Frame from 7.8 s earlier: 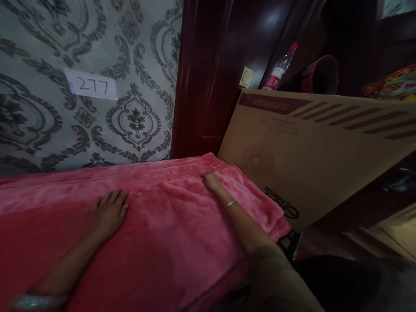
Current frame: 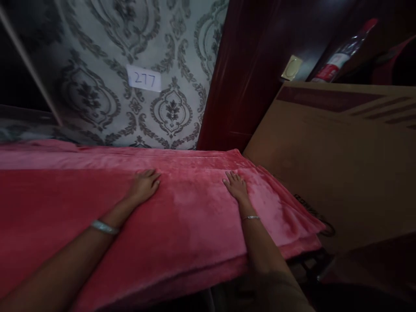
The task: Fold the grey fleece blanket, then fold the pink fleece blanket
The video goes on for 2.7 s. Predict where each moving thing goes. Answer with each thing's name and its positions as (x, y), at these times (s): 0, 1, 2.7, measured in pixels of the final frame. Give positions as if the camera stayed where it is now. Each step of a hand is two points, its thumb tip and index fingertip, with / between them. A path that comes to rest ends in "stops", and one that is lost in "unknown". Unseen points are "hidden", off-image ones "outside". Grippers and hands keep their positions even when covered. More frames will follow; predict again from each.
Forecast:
pink fleece blanket: (146, 225) (146, 225) (164, 186)
left hand: (158, 180)/(159, 174) (81, 212)/(80, 197) (189, 205)/(193, 193)
right hand: (224, 180)/(226, 173) (166, 201)/(166, 184) (314, 220)/(321, 216)

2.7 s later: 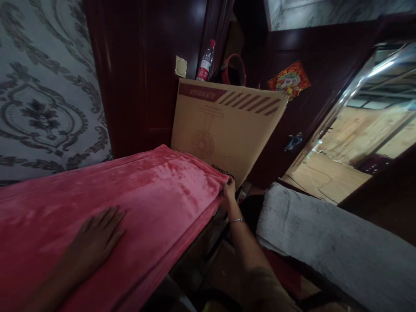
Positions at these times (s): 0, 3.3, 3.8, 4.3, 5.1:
pink fleece blanket: (72, 230) outside outside outside outside
right hand: (224, 181)/(228, 176) outside (190, 228)/(186, 213) stops

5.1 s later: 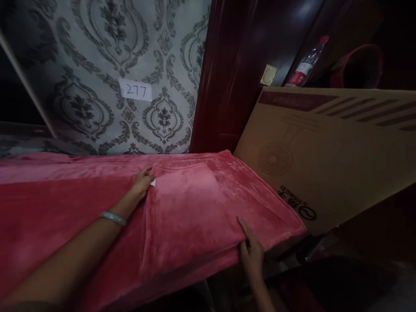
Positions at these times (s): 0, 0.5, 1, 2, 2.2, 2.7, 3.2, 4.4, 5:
pink fleece blanket: (127, 234) (127, 233) (128, 234) (111, 232) stops

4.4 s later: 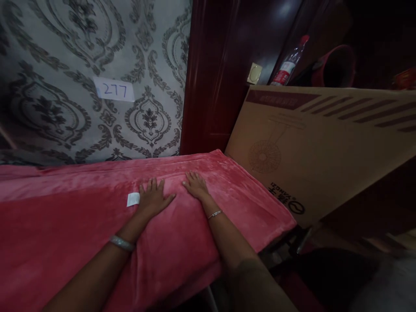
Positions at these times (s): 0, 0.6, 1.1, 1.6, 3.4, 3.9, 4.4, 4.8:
pink fleece blanket: (101, 243) (101, 243) (101, 243) (101, 243) (101, 243) (69, 278) (73, 277) (60, 280)
left hand: (174, 194)/(162, 181) (175, 193)/(165, 179) (175, 194)/(169, 181) (170, 273)/(170, 235) outside outside/(148, 272) (136, 308)/(146, 309) outside
right hand: (183, 182)/(186, 173) (205, 203)/(208, 191) (207, 203)/(209, 191) (209, 205)/(210, 193) (179, 210)/(173, 201) (139, 194)/(128, 196) (142, 185)/(141, 187) (123, 175)/(120, 175)

